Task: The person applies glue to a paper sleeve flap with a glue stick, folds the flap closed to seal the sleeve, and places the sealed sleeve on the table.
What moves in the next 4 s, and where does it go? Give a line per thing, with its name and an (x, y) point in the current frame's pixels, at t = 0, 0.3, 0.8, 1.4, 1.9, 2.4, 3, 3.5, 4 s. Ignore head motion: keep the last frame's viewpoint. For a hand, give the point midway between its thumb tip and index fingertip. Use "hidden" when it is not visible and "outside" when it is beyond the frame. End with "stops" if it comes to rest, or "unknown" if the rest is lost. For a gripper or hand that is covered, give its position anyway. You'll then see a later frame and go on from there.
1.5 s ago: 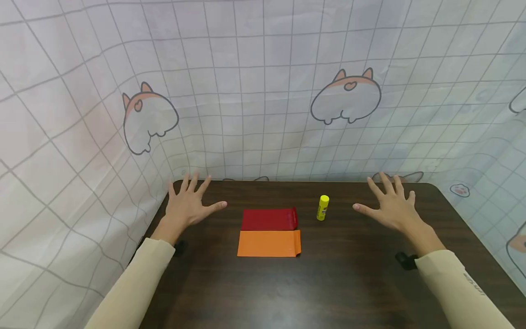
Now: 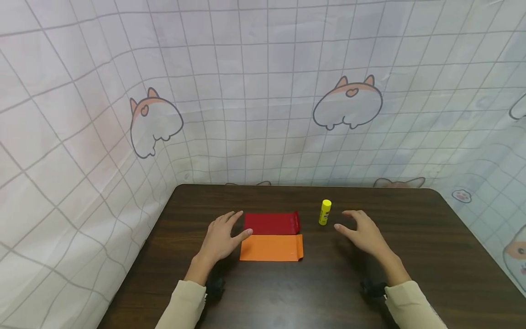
yellow glue stick: (325, 215) (325, 215) (325, 215) (325, 212) (325, 212) (326, 213) (322, 210) (316, 208) (306, 209)
yellow glue stick cap: (326, 204) (326, 204) (326, 204) (326, 203) (326, 203) (328, 204) (324, 198) (313, 194) (294, 199)
left hand: (247, 219) (255, 218) (265, 220) (273, 225) (276, 229) (275, 232) (275, 232) (275, 228) (275, 212)
right hand: (335, 217) (331, 214) (325, 213) (320, 214) (321, 216) (320, 218) (317, 213) (313, 211) (307, 212)

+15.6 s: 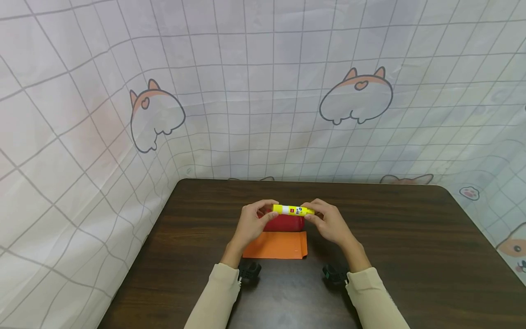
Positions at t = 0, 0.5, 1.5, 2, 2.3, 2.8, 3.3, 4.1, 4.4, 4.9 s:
yellow glue stick cap: (278, 208) (277, 208) (275, 208) (274, 207) (272, 206) (270, 205) (268, 204) (262, 202) (257, 202) (252, 204)
left hand: (277, 207) (276, 207) (275, 206) (273, 205) (272, 205) (270, 204) (268, 204) (262, 201) (259, 201) (253, 202)

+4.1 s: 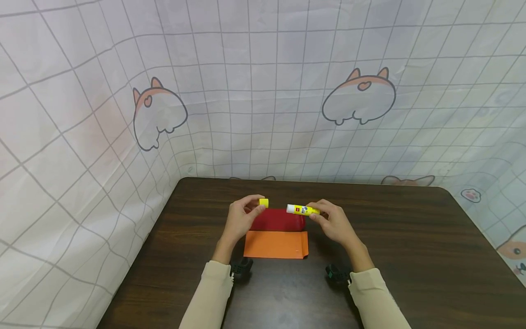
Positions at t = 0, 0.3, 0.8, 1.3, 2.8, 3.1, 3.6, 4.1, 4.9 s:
yellow glue stick: (303, 210) (305, 210) (310, 210) (314, 211) (315, 212) (316, 212) (315, 212) (313, 212) (305, 207)
yellow glue stick cap: (264, 202) (259, 202) (253, 203) (249, 208) (241, 218) stops
left hand: (264, 201) (260, 200) (255, 201) (250, 204) (245, 217) (245, 217) (245, 218) (245, 211) (270, 205)
right hand: (306, 210) (307, 210) (312, 210) (316, 212) (317, 213) (317, 213) (317, 213) (315, 212) (307, 209)

